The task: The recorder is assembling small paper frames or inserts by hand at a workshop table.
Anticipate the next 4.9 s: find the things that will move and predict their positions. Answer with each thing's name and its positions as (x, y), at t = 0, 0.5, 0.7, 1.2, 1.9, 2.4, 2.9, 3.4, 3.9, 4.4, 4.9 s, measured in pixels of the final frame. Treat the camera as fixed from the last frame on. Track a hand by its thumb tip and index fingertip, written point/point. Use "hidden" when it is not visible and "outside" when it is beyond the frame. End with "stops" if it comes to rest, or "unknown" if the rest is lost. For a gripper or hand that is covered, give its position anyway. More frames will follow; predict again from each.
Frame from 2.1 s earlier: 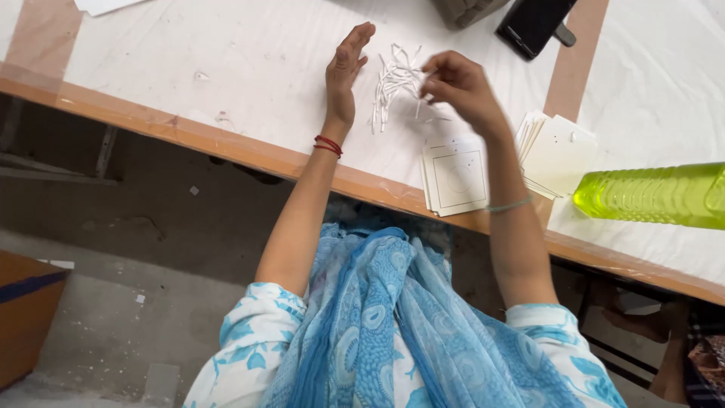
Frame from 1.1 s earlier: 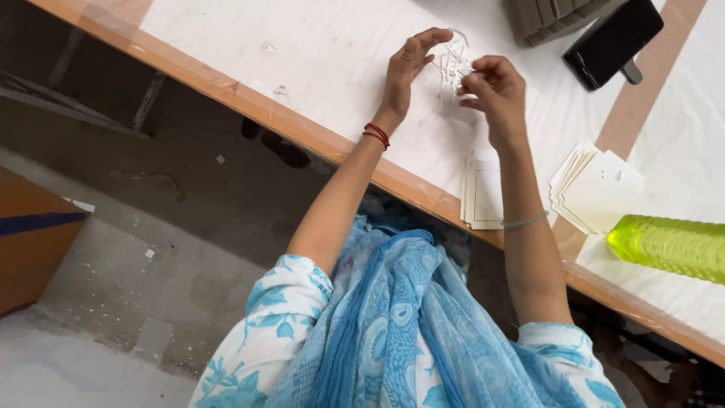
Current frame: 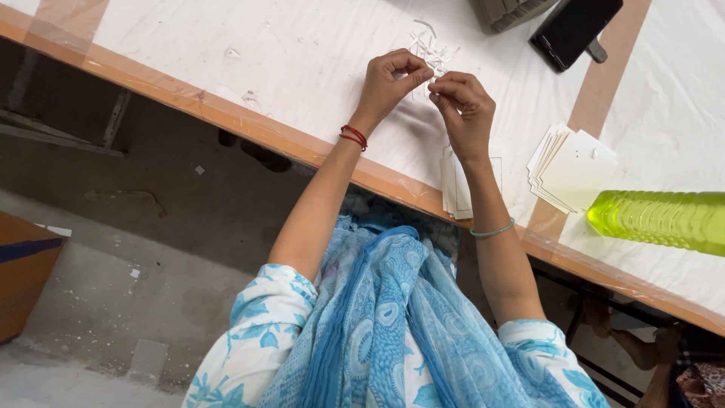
short white string: (433, 80) (432, 79) (434, 78) (442, 90) (445, 95) (441, 92) stops
left hand: (430, 72)/(427, 74) (430, 73)/(427, 74) (431, 73)/(428, 75) (440, 90)/(437, 88) (439, 94)/(438, 95) (440, 79)/(437, 83) (437, 78)/(434, 82) (439, 80)/(436, 84) (442, 87)/(440, 90) (444, 93)/(441, 92) (440, 86)/(436, 87)
right hand: (432, 95)/(431, 86) (433, 89)/(434, 83) (436, 84)/(452, 65) (447, 93)/(473, 61) (444, 100)/(467, 71) (457, 97)/(466, 76) (448, 103)/(445, 89) (444, 99)/(445, 90) (444, 98)/(445, 94) (444, 98)/(442, 95) (441, 97)/(455, 86)

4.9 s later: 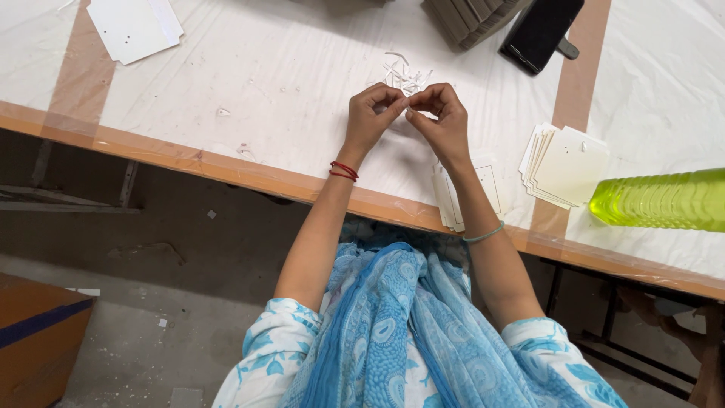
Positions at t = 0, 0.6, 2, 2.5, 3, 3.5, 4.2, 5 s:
cream printed paper card: (485, 189) (485, 189) (485, 189) (485, 189) (485, 189) (485, 189) (485, 189) (530, 195)
short white string: (408, 105) (405, 100) (413, 109) (416, 114) (411, 108) (411, 109) (426, 110) (499, 187)
left hand: (407, 102)/(404, 103) (403, 98)/(402, 101) (411, 111)/(413, 106) (413, 117)/(413, 113) (409, 109)/(408, 107) (408, 109)/(408, 108) (410, 114)/(410, 112) (459, 219)/(449, 158)
right hand: (409, 112)/(420, 99) (409, 102)/(423, 95) (421, 104)/(429, 94) (422, 111)/(426, 100) (410, 117)/(414, 104) (413, 111)/(415, 106) (432, 113)/(447, 107) (511, 181)/(524, 187)

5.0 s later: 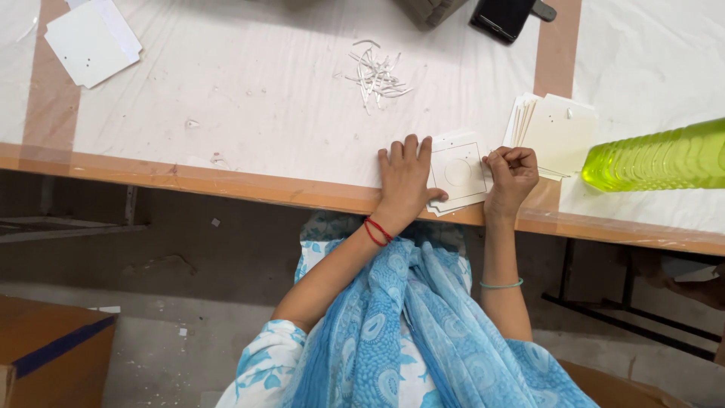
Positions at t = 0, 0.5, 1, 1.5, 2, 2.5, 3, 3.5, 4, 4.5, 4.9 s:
cream printed paper card: (458, 172) (490, 185) (504, 180) (500, 181) (501, 180) (496, 188) (488, 181) (484, 180) (480, 179) (475, 180) (499, 158)
short white string: (483, 162) (484, 161) (473, 167) (474, 169) (478, 169) (481, 172) (477, 170) (478, 167) (478, 166) (476, 166) (497, 152)
left hand: (444, 199)/(426, 139) (452, 182)/(445, 151) (448, 184)/(455, 161) (450, 187)/(457, 165) (452, 187)/(462, 166) (453, 174)/(462, 163) (455, 167)/(459, 163) (454, 163)/(459, 161) (452, 165)/(456, 160) (448, 165)/(454, 161) (451, 172)/(470, 147)
right hand: (494, 154)/(508, 158) (483, 157)/(498, 163) (465, 169)/(479, 173) (465, 169)/(480, 174) (468, 167)/(483, 170) (469, 173)/(488, 168) (463, 174)/(483, 163) (463, 174)/(479, 163) (463, 171)/(478, 164) (462, 171)/(479, 163) (454, 197)/(499, 164)

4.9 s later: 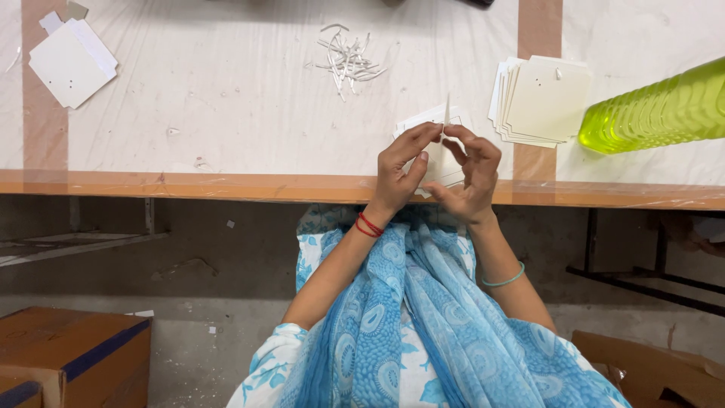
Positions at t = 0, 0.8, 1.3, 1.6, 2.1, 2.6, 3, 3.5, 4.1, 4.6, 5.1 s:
green plastic bottle: (659, 110) (659, 110) (659, 110) (659, 110) (659, 110) outside outside outside outside stops
black phone in flip case: (475, 3) (475, 3) (475, 3) (475, 3) (475, 3) (475, 3) (475, 3) (475, 3) (475, 3) outside (565, 34)
cream printed paper card: (444, 138) (548, 88) (545, 89) (543, 98) stops
short white string: (443, 131) (552, 57) (565, 63) (574, 67) (574, 67) (574, 67) (574, 67) (574, 67) hidden hidden hidden
left hand: (423, 154)/(437, 127) (523, 104)/(541, 57) (525, 108)/(535, 71) (449, 151)/(444, 109) (427, 199)/(410, 151) (531, 200)/(536, 142) (528, 182)/(521, 126) (526, 181)/(518, 126) (526, 182)/(518, 128) stops
right hand: (426, 181)/(467, 141) (578, 69)/(589, 50) (567, 84)/(573, 60) (481, 129)/(496, 109) (579, 143)/(668, 165) (599, 112)/(692, 129) (679, 111)/outside (716, 118)/outside (508, 1)/outside outside (540, 79)/(585, 37)

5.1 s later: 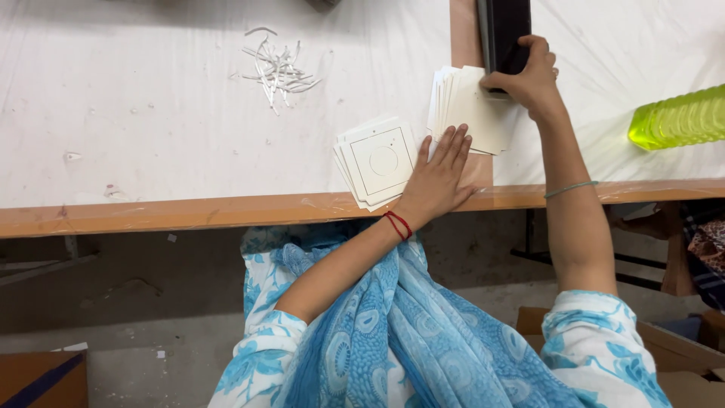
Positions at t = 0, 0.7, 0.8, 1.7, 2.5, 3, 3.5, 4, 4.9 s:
cream printed paper card: (383, 161) (383, 161) (383, 161) (382, 156) (389, 155) (387, 155) (390, 161) (387, 166) (289, 147)
left hand: (475, 188)/(465, 137) (400, 181)/(392, 141) (377, 196)/(347, 145) (378, 201)/(339, 153) (370, 188)/(350, 147) (363, 169)/(356, 140) (363, 174)/(361, 150) (363, 179)/(360, 156) (281, 161)/(229, 136)
right hand: (485, 83)/(524, 42) (435, 124)/(446, 97) (400, 162)/(424, 125) (390, 167)/(422, 133) (420, 152)/(430, 136) (416, 153)/(427, 137) (413, 148)/(415, 136) (457, 145)/(418, 143) (329, 78)/(324, 69)

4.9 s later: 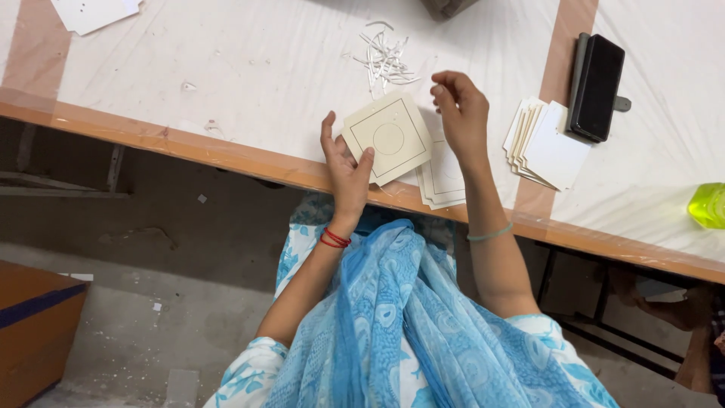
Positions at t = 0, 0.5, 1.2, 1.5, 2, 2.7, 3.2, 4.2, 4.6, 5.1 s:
cream printed paper card: (387, 138) (393, 147) (397, 146) (409, 142) (412, 143) (413, 146) (412, 145) (414, 144) stops
short white string: hidden (411, 74) (414, 94) (415, 126) (413, 130) (408, 132) (409, 133) (407, 132) (406, 129) (413, 131)
left hand: (371, 149)/(331, 113) (376, 155)/(363, 118) (386, 127)/(388, 117) (410, 120)/(406, 121) (409, 123)/(404, 124) (408, 123)/(406, 126) (409, 125)/(406, 128) (404, 126)/(405, 128) (402, 126)/(405, 127) (409, 131)/(411, 129)
right hand: (437, 89)/(434, 79) (422, 76)/(423, 73) (426, 106)/(422, 101) (421, 130)/(428, 124) (417, 140)/(424, 138) (416, 141)/(412, 136) (412, 144)/(415, 136) (405, 143)/(418, 135) (404, 132)/(424, 129) (415, 134)/(437, 124)

